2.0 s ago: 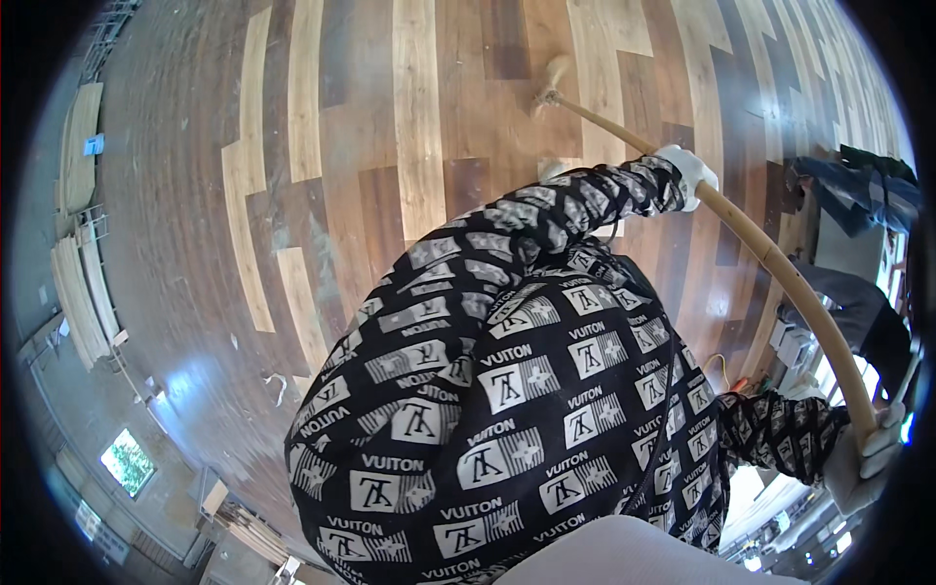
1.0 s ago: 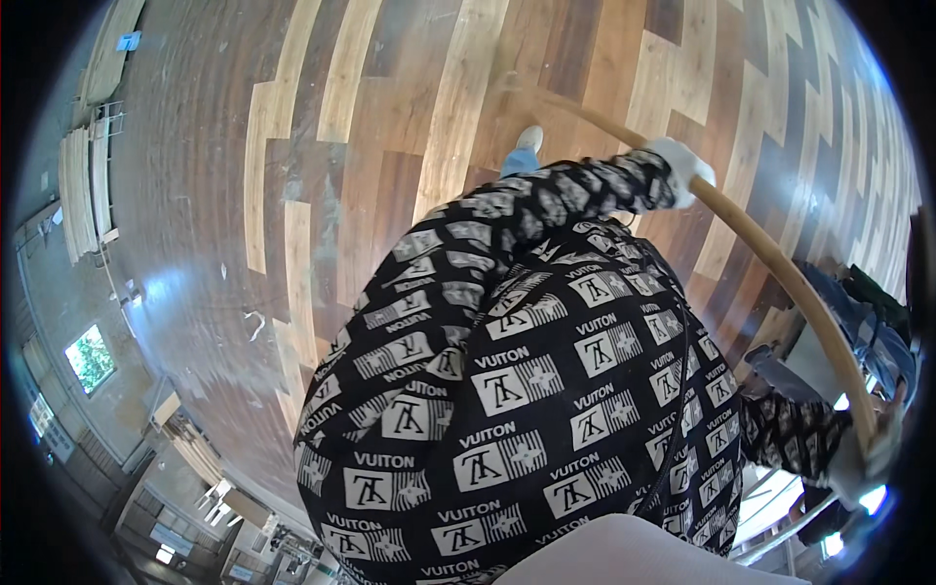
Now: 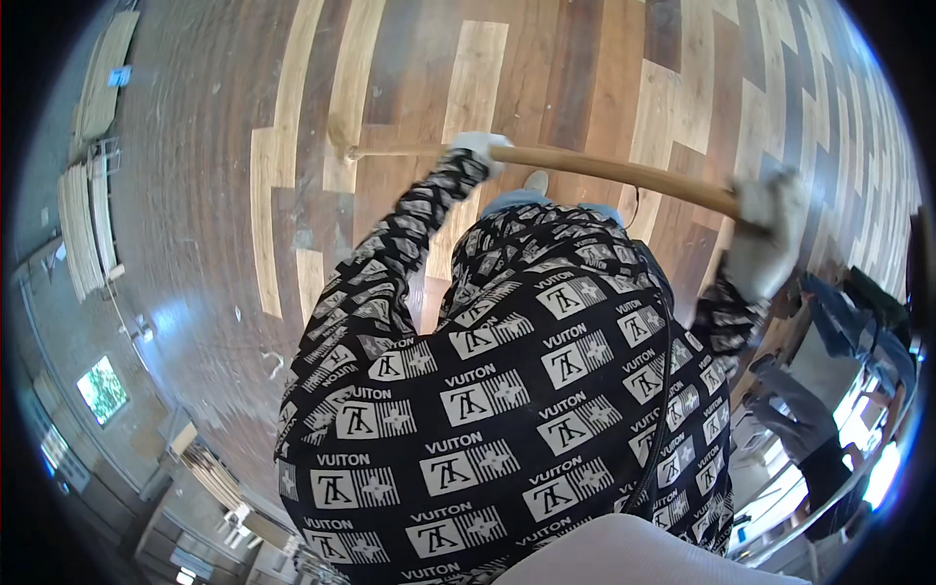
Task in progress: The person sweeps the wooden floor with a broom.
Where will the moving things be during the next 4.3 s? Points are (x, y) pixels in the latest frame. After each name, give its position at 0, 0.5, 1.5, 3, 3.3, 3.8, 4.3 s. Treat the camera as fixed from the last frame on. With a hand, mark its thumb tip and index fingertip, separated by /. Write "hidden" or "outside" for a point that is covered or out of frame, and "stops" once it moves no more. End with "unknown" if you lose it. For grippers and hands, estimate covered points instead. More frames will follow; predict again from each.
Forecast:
straw broom with bamboo handle: (519, 155) (759, 161) (664, 13) outside outside hidden outside
left hand: (500, 156)/(509, 148) (738, 162)/(747, 168) (644, 34)/(649, 34) outside outside outside outside

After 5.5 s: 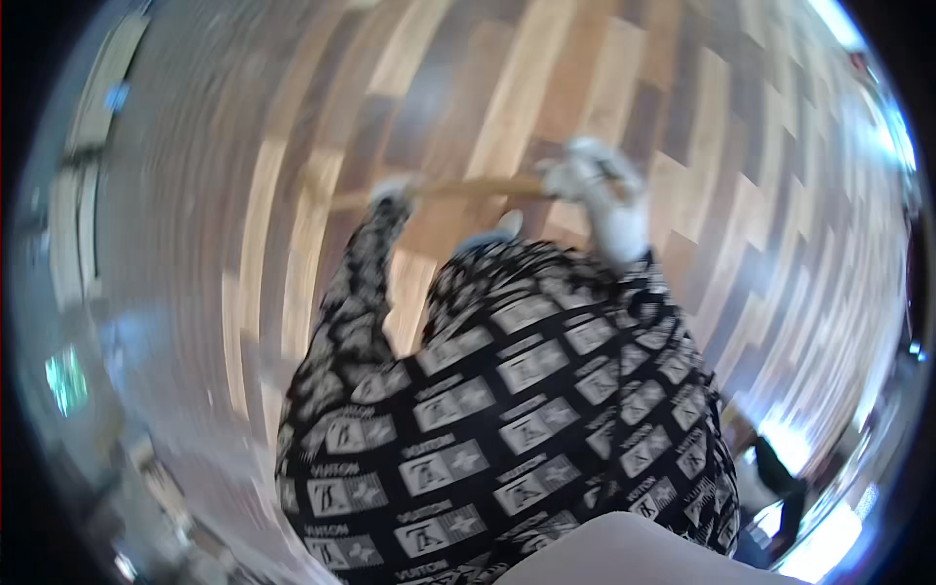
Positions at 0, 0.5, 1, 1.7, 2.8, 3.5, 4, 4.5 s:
straw broom with bamboo handle: (446, 189) (672, 202) (722, 129) (651, 105) outside (698, 7) outside outside
left hand: (411, 188)/(417, 181) (609, 178)/(625, 179) (663, 126)/(675, 127) (600, 117)/(607, 117) (538, 34)/(546, 33) (696, 32)/(702, 30) outside outside
right hand: (575, 161)/(565, 138) (839, 299)/(849, 275) (857, 190)/(863, 174) (802, 138)/(790, 124) outside unknown

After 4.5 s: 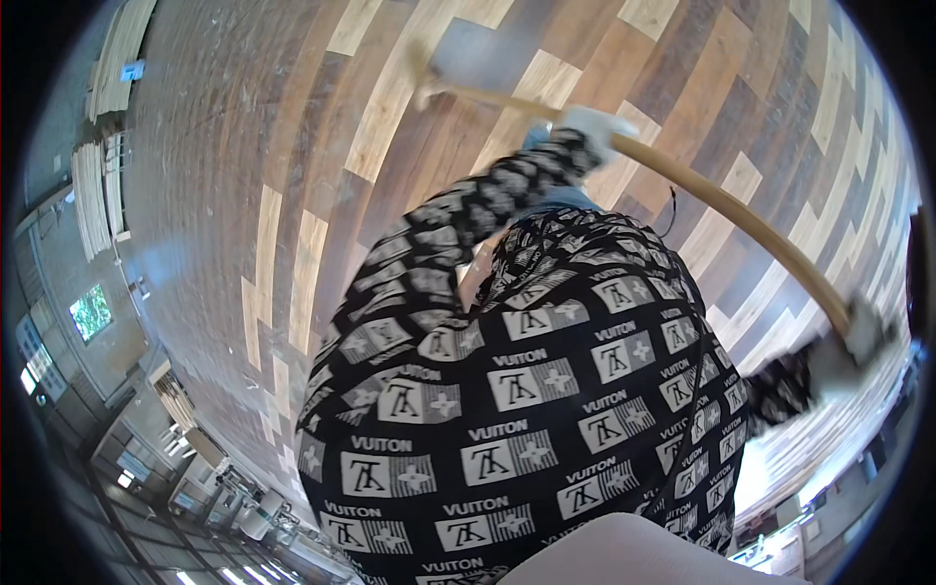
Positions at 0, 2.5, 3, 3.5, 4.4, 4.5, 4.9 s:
straw broom with bamboo handle: (632, 148) outside hidden hidden hidden hidden hidden
left hand: (617, 148)/(633, 136) outside/(534, 1) (749, 8)/(758, 14) outside outside outside unknown

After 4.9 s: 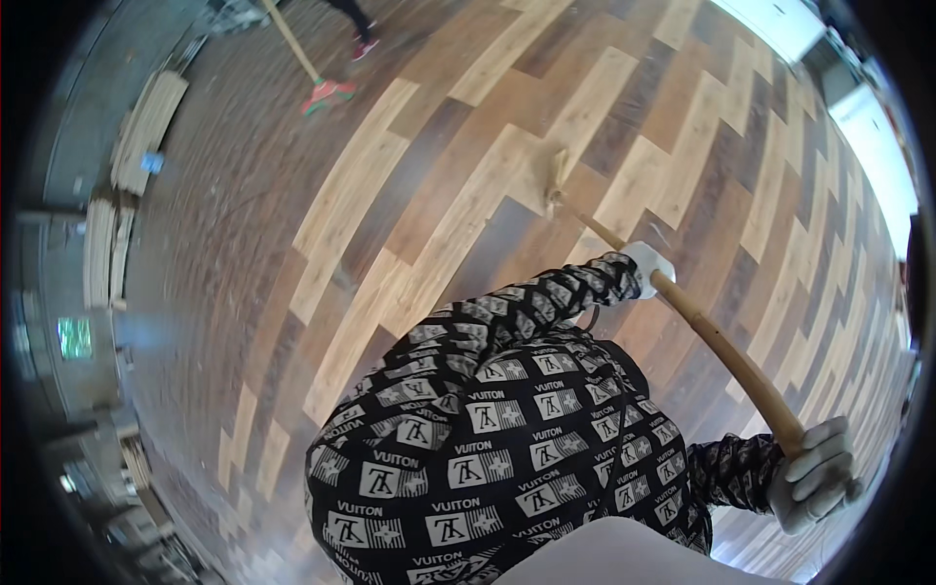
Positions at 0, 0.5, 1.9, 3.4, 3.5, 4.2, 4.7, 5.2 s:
straw broom with bamboo handle: (668, 290) (485, 238) (443, 141) (404, 77) (436, 55) (299, 166) (316, 157) (256, 168)
left hand: (656, 282)/(664, 284) (472, 242)/(474, 237) (458, 164)/(467, 150) (416, 103)/(415, 84) (452, 73)/(457, 62) (334, 196)/(329, 184) (368, 178)/(360, 173) (292, 181)/(284, 175)
right hand: (837, 488)/(851, 482) (645, 207)/(636, 187) (593, 35)/(590, 25) outside outside (332, 29)/(303, 27) (227, 6)/(214, 31) (224, 62)/(229, 56)

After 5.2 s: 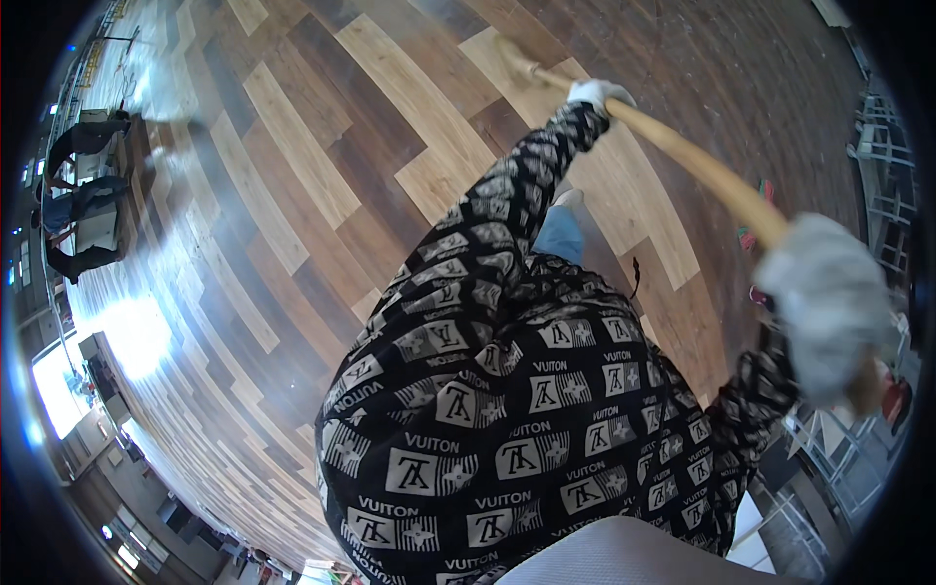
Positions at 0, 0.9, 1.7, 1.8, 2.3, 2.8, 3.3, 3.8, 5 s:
straw broom with bamboo handle: (632, 117) (619, 56) (457, 17) (459, 14) outside outside outside outside outside
left hand: (617, 113)/(629, 106) (600, 95)/(607, 90) (464, 75)/(472, 73) (467, 70)/(475, 66) outside (433, 40)/(439, 33) outside outside outside

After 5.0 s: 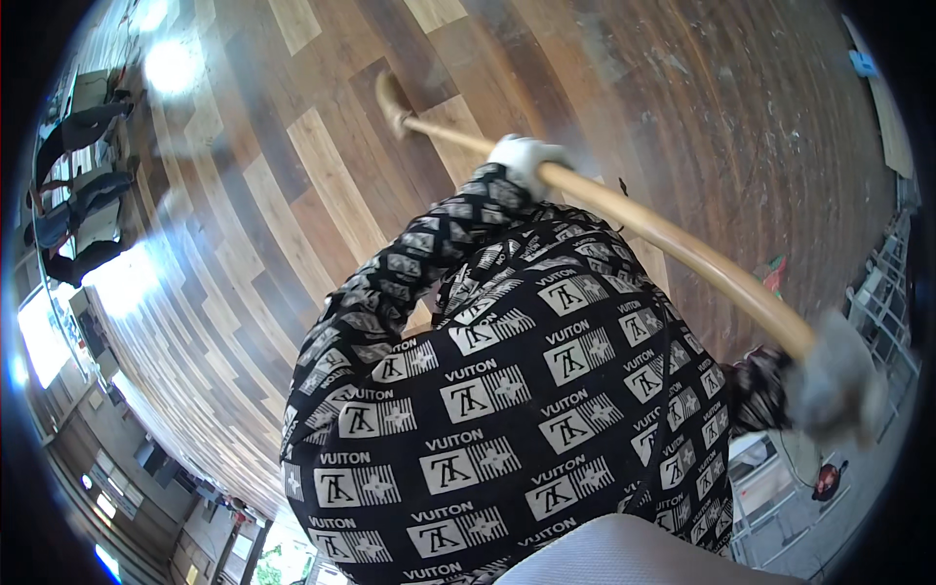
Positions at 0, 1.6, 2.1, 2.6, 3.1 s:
straw broom with bamboo handle: (567, 181) (529, 376) (569, 265) (456, 427) (585, 334)
left hand: (550, 182)/(566, 170) (527, 359)/(529, 366) (559, 212)/(562, 214) (464, 415)/(461, 420) (564, 287)/(563, 302)

